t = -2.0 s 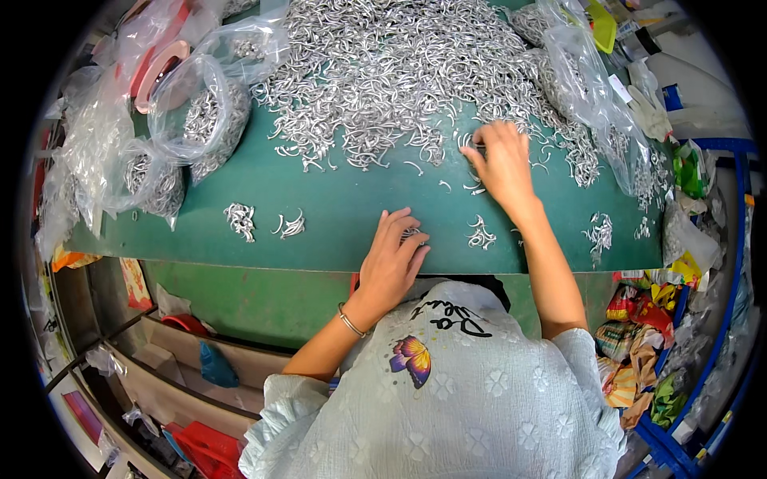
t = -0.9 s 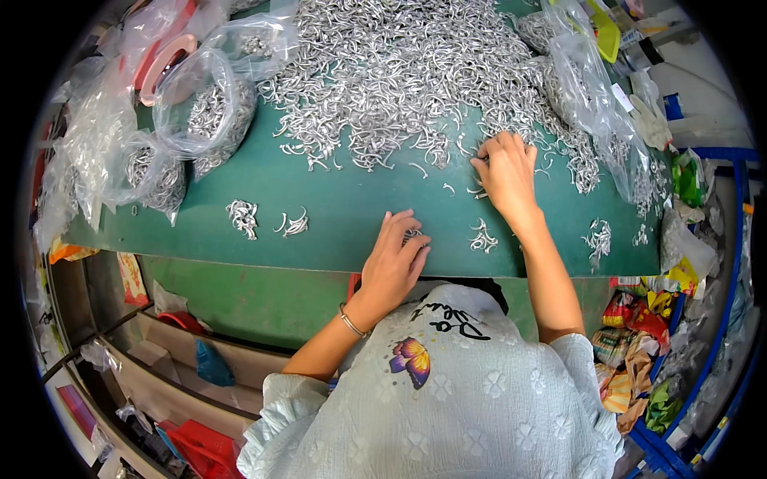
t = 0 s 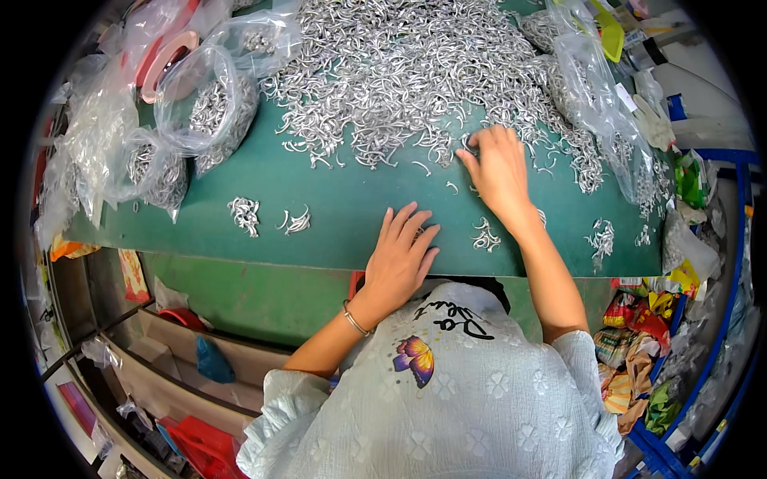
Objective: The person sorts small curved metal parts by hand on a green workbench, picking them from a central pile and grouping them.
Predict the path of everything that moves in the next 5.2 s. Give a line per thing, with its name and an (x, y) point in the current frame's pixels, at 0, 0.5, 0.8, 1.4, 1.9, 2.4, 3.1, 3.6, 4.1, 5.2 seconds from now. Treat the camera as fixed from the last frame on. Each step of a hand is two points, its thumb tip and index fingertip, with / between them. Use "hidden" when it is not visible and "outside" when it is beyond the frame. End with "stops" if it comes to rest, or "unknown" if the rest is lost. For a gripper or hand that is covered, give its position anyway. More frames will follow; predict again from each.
right hand: (460, 153)/(470, 147) (430, 200)/(433, 177) (445, 168)/(443, 149) (484, 145)/(486, 134) (481, 145)/(486, 141) (456, 173)/(463, 170) (473, 147)/(473, 141) (488, 162)/(490, 152) (454, 165)/(457, 157) (453, 174)/(457, 172)

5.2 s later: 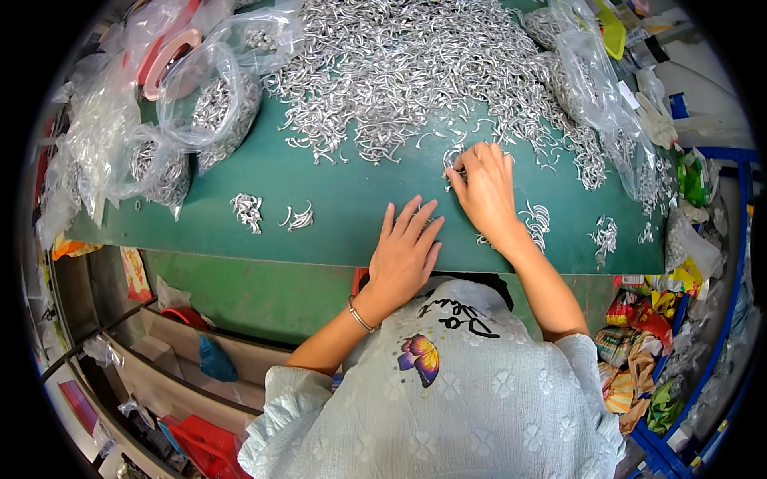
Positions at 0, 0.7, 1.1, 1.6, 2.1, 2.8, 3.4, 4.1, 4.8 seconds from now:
right hand: (456, 170)/(460, 169) (454, 181)/(459, 165) (516, 140)/(513, 133) (497, 163)/(505, 165) (439, 211)/(442, 209) (436, 218)/(440, 211) (494, 133)/(494, 133) (493, 154)/(497, 146) (503, 149)/(500, 140)

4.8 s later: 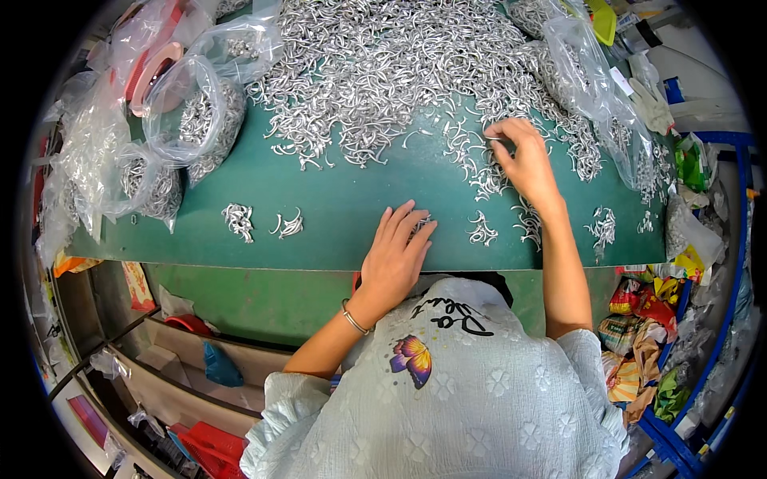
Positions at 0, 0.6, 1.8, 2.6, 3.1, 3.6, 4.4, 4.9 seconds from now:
right hand: (494, 143)/(491, 134) (525, 141)/(520, 131) (470, 156)/(475, 153) (497, 160)/(500, 142) (514, 135)/(518, 128) (485, 145)/(482, 127) (492, 149)/(498, 142) (473, 156)/(481, 151)

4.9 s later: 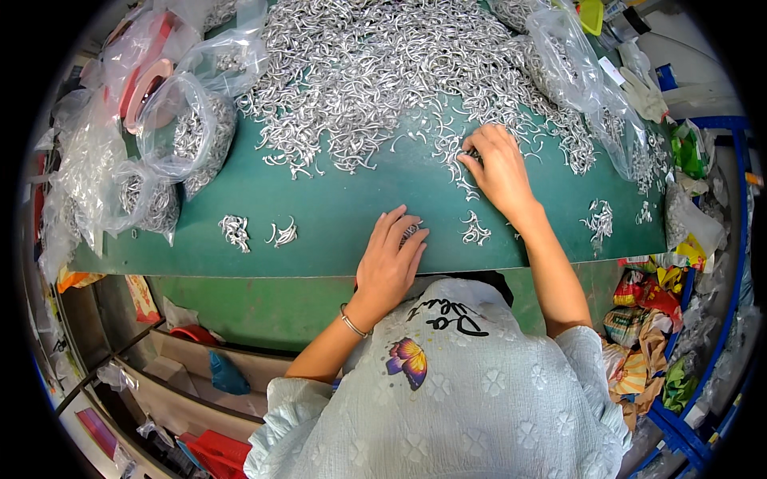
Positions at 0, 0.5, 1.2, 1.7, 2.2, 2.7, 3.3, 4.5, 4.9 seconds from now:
right hand: (463, 156)/(471, 151) (531, 161)/(533, 156) (541, 148)/(541, 142) (510, 140)/(507, 125) (452, 164)/(461, 130) (462, 147)/(454, 138) (471, 149)/(476, 139) (408, 178)/(404, 149) (475, 120)/(475, 108)

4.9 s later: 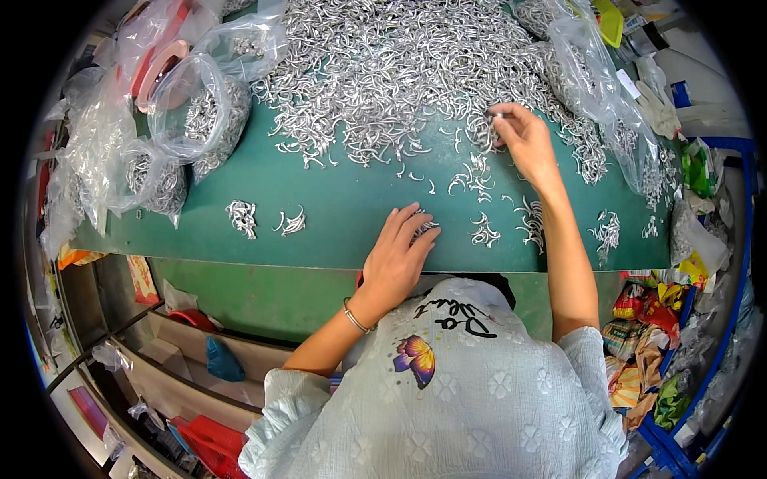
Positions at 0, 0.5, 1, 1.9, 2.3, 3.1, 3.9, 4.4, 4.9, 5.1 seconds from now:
bunch of curved metal parts: (423, 228) (423, 228) (423, 228) (398, 239) (411, 256) (433, 283) (484, 277) (456, 282) (459, 226) (526, 64)
left hand: (427, 246)/(435, 230) (427, 245)/(432, 217) (401, 300)/(416, 297) (378, 235)/(420, 242) (396, 241)/(428, 246) (436, 262)/(452, 267) (490, 244)/(517, 261) (459, 261)/(471, 269) (449, 197)/(468, 189) (515, 44)/(527, 40)
right hand: (490, 122)/(491, 110) (447, 175)/(451, 168) (417, 226)/(427, 200) (391, 264)/(389, 227) (403, 309)/(392, 300) (547, 225)/(545, 208) (496, 293)/(493, 275) (528, 267)/(530, 260) (544, 215)/(548, 201) (537, 215)/(542, 203)

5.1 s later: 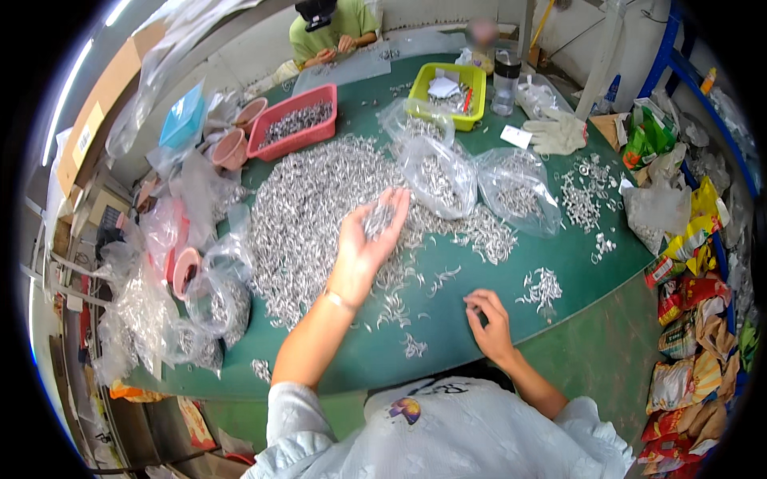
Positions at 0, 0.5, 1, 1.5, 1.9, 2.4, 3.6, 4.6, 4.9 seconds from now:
small cluster of curved metal parts: (415, 347) (415, 347) (415, 347) (415, 347) (421, 348) (420, 350) hidden (385, 356) hidden
left hand: (373, 203)/(389, 187) (408, 105)/(416, 112) (402, 233)/(414, 220) (408, 391)/(413, 382) (432, 359)/(420, 329) (433, 360)/(421, 332) (408, 344)/(402, 330) (397, 362)/(391, 350) (404, 364)/(398, 353)
right hand: (469, 312)/(466, 300) (467, 315)/(465, 306) (470, 307)/(463, 296) (443, 315)/(442, 308) (445, 318)/(442, 307) (434, 345)/(425, 337) (418, 304)/(418, 299) (479, 319)/(482, 307) (430, 326)/(426, 311)

